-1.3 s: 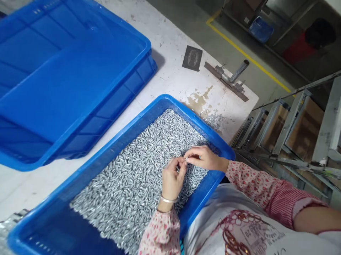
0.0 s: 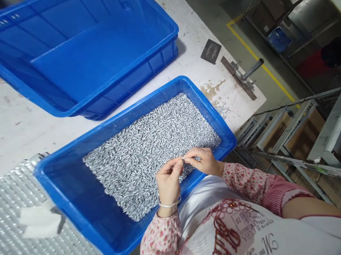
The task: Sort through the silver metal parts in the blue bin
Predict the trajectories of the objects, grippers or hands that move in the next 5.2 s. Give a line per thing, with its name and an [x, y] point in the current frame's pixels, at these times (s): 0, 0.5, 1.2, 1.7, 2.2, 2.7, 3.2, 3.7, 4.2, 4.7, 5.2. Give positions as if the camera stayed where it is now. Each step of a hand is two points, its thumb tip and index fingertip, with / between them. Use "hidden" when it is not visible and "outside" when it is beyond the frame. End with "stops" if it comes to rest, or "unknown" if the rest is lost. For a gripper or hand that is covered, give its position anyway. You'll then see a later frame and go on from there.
small silver metal part: [183, 158] [183, 157] [183, 156] [182, 158] [183, 156] [203, 137] hidden hidden hidden hidden hidden
small silver metal part: hidden hidden hidden hidden hidden hidden hidden [178, 132] [183, 155] [182, 159] [183, 161]
left hand: [181, 162]/[181, 159] [182, 159]/[183, 158] [181, 159]/[182, 158] [180, 159]/[182, 160] [181, 158]/[182, 159] [180, 160]/[182, 168] [175, 133]/[175, 131] [177, 133]/[178, 133] [181, 158]/[183, 156] [181, 164]/[181, 161] [182, 163]/[183, 165]
right hand: [186, 160]/[184, 161] [187, 159]/[185, 160] [186, 157]/[184, 158] [186, 159]/[184, 160] [186, 157]/[184, 156] [205, 136]/[205, 136] unknown

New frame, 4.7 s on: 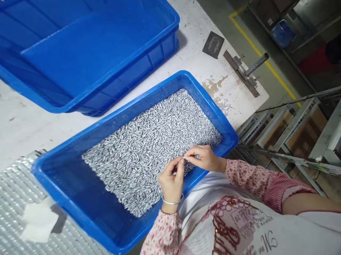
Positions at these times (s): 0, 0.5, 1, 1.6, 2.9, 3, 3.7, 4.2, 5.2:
small silver metal part: [183, 157] [185, 159] [190, 156] [191, 162] [190, 166] [191, 166] [192, 170] [192, 171] [226, 108]
left hand: [183, 162]/[183, 159] [183, 161]/[185, 163] [206, 180]/[204, 185] [190, 164]/[191, 167] [188, 169]/[190, 172] [188, 169]/[190, 172] [191, 172]/[192, 176] [191, 174]/[193, 176] [176, 169]/[175, 168]
right hand: [186, 158]/[185, 159] [188, 159]/[186, 161] [191, 158]/[190, 157] [194, 161]/[192, 163] [192, 166]/[190, 165] [192, 166]/[190, 165] [194, 169]/[192, 171] [195, 172]/[193, 173] [226, 108]/[226, 107]

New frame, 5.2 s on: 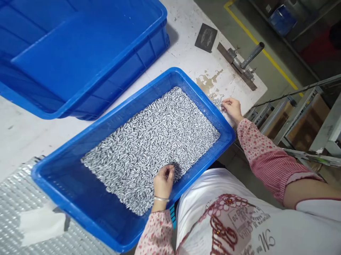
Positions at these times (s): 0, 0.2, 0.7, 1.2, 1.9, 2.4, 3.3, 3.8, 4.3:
small silver metal part: hidden hidden hidden hidden hidden hidden [157, 144] [158, 149] [158, 152]
left hand: [173, 168]/[173, 167] [164, 153]/[164, 153] [161, 135]/[161, 134] [160, 137]/[160, 134] [159, 141]/[155, 138] [154, 142]/[149, 140] [158, 146]/[156, 146] [156, 152]/[157, 150] [156, 155]/[158, 155]
right hand: [221, 104]/[222, 102] [219, 107]/[218, 106] [224, 104]/[224, 102] [179, 133]/[176, 134] [168, 135]/[166, 134] [169, 135]/[168, 133] [157, 147]/[156, 145] [157, 152]/[159, 149] [159, 155]/[160, 153]

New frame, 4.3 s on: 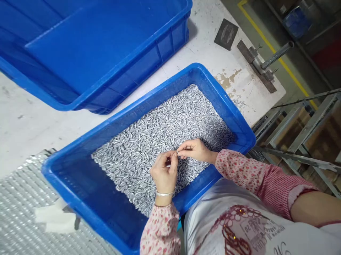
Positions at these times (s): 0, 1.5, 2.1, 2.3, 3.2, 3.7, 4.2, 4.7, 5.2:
small silver metal part: [176, 152] [177, 155] [193, 126] [192, 126] hidden hidden hidden hidden hidden
left hand: [175, 155]/[176, 155] [173, 158]/[174, 159] [177, 138]/[177, 134] [179, 138]/[180, 137] [180, 134]/[179, 133] [181, 133]/[178, 133] [179, 134]/[178, 135] [178, 143]/[177, 142] [176, 149]/[175, 147]
right hand: [178, 156]/[177, 153] [177, 157]/[178, 157] [193, 121]/[192, 125] [191, 122]/[191, 125] [189, 124]/[189, 126] [186, 127]/[186, 129] [186, 127]/[186, 129] [179, 139]/[180, 139] [177, 147]/[178, 145]

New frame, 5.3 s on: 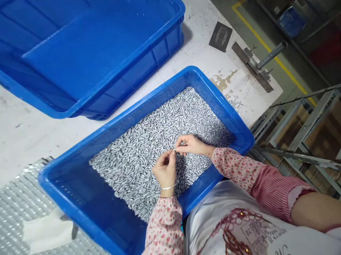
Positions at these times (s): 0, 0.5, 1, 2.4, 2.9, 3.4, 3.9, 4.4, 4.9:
small silver metal part: [174, 149] [175, 152] [232, 105] hidden hidden hidden hidden hidden hidden
small silver metal part: hidden hidden hidden hidden [181, 163] [181, 168] [199, 165] [236, 103] hidden
left hand: [174, 153]/[173, 151] [173, 154]/[174, 153] [165, 163]/[165, 163] [182, 154]/[181, 155] [184, 165]/[179, 161] [184, 169]/[179, 164] [195, 174]/[189, 164] [186, 167]/[181, 162] [194, 161]/[191, 153]
right hand: [175, 151]/[177, 149] [175, 152]/[177, 151] [233, 101]/[235, 100] [206, 144]/[205, 146] [187, 149]/[187, 151] [187, 156]/[184, 155] [200, 166]/[203, 168] [237, 105]/[234, 104] [239, 104]/[236, 101]

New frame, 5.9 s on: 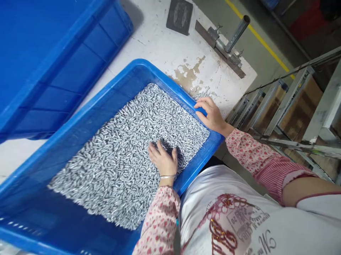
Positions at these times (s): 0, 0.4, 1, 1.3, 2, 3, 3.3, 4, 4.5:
left hand: [176, 148]/[161, 140] [198, 147]/[200, 136] [174, 166]/[171, 154] [157, 199]/[163, 188] [174, 165]/[167, 152] [153, 170]/[138, 162] [143, 158]/[127, 150] [91, 182]/[70, 185] [137, 139]/[116, 136]

